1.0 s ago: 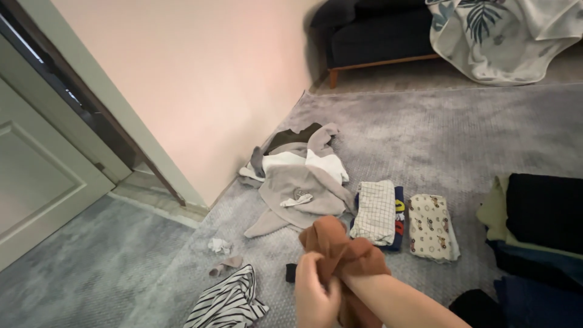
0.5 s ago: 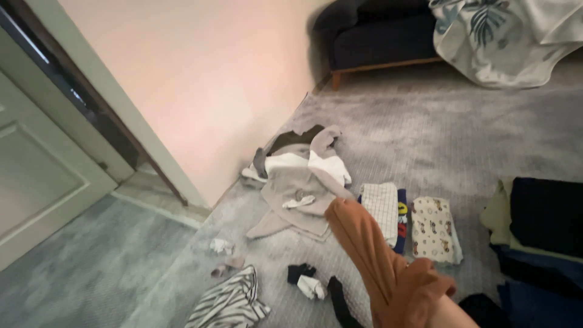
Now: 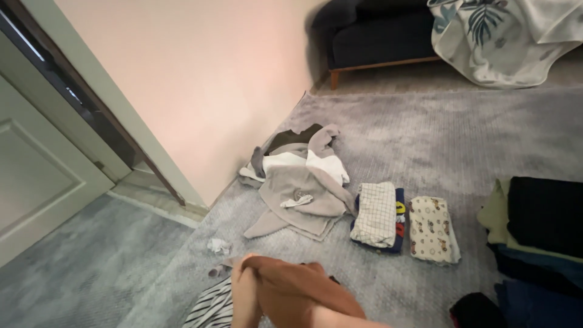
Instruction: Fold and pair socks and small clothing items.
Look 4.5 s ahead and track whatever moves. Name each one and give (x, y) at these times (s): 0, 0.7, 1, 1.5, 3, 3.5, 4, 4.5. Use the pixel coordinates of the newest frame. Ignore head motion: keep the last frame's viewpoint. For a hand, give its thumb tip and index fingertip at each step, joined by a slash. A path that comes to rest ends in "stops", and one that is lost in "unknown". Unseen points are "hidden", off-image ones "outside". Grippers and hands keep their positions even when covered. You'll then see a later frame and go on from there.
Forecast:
small brown pants: (296, 292) (321, 264) (302, 289) (319, 266) (339, 245) (336, 237) (321, 236) (332, 230)
left hand: (254, 265)/(263, 259) (247, 264)/(262, 253) (245, 239)/(286, 236) (293, 260)/(282, 260) (286, 208)/(282, 215) (307, 180)/(328, 184) (275, 240)/(279, 249) (307, 238)/(323, 229)

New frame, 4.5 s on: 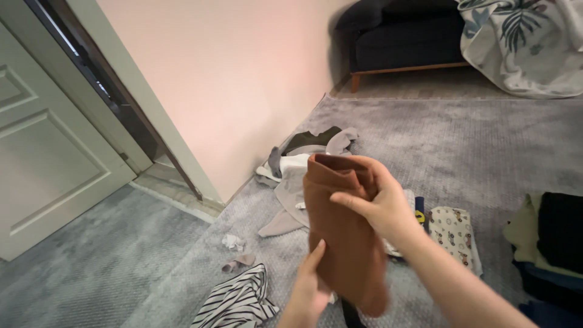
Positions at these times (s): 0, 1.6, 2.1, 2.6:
small brown pants: (346, 237) (352, 305) (356, 279) (350, 292)
left hand: (319, 243)/(336, 235) (324, 294)/(331, 288) unknown
right hand: (339, 195)/(349, 163) (339, 304)/(331, 290) (353, 257)/(345, 247) (351, 265)/(361, 256)

